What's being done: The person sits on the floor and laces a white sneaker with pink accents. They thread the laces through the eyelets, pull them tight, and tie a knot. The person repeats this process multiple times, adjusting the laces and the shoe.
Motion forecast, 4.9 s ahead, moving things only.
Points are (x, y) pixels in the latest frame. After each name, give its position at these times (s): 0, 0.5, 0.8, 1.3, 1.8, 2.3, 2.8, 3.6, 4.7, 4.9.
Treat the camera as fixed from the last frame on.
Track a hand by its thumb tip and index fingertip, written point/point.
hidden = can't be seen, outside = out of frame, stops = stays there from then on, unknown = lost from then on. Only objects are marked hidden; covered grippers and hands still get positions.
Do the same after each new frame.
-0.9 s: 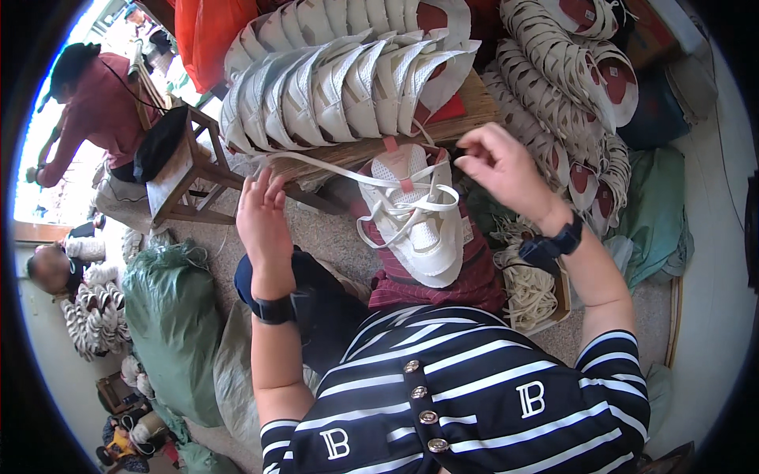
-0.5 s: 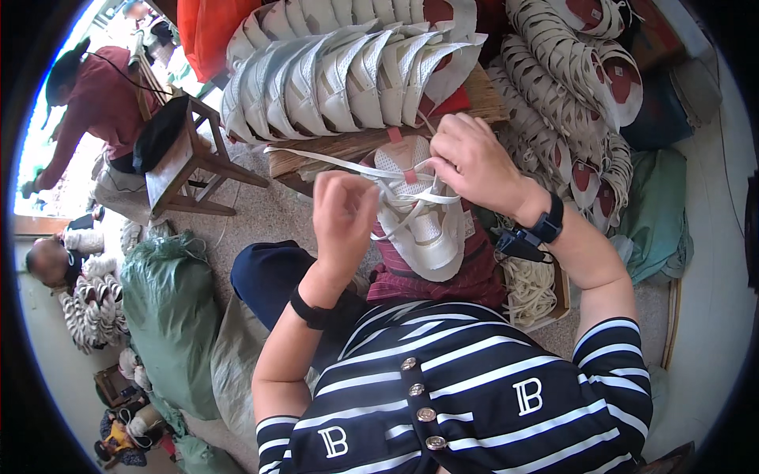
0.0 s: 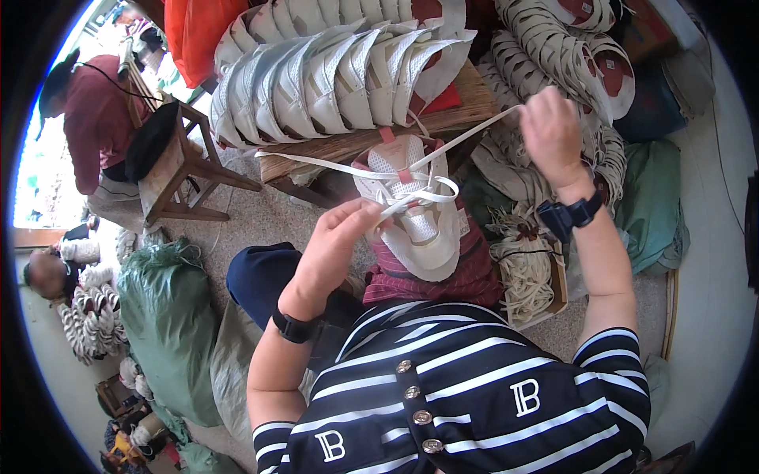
white shoelace: (413, 190) (414, 187) (415, 182) (408, 186) stops
left hand: (377, 212)/(381, 223) (375, 208)/(372, 219) (363, 187)/(359, 191) (377, 182)/(369, 171) (352, 181)/(352, 174) (284, 173)/(280, 166) (375, 206)/(377, 196) (292, 214)/(291, 207) (235, 203)/(233, 188) (311, 183)/(316, 170)
right hand: (521, 109)/(531, 112) (554, 102)/(566, 105) (595, 95)/(604, 100) (445, 173)/(446, 157) (431, 191)/(434, 174) (435, 158)/(434, 153) (418, 163)/(419, 160) (469, 160)/(465, 157) (523, 155)/(517, 144) (460, 153)/(454, 150)

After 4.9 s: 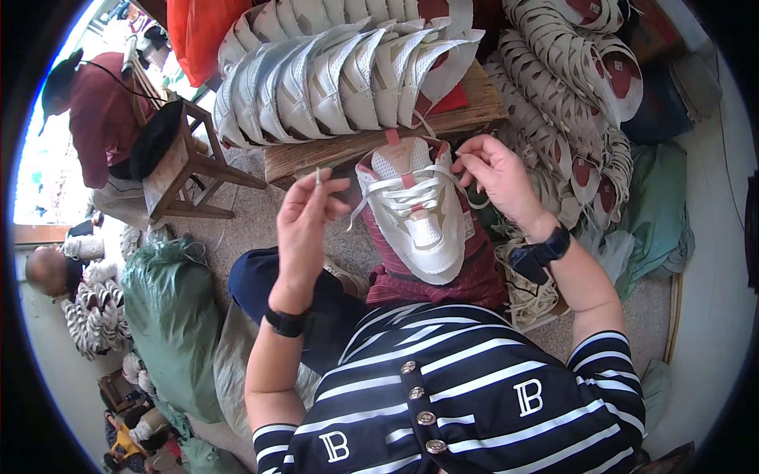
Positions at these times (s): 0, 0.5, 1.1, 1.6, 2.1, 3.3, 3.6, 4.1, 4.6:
left hand: (317, 183)/(323, 171) (370, 193)/(377, 201) (371, 189)/(370, 172) (375, 187)/(373, 181) (393, 140)/(399, 150) (303, 174)/(319, 169) (330, 179)/(344, 184) (359, 188)/(364, 197) (369, 182)/(366, 183)
right hand: (468, 156)/(462, 152) (450, 171)/(449, 164) (452, 168)/(445, 157) (446, 168)/(450, 162) (422, 141)/(420, 152) (481, 129)/(473, 119) (451, 161)/(452, 159) (447, 165)/(447, 154) (446, 160)/(434, 157)

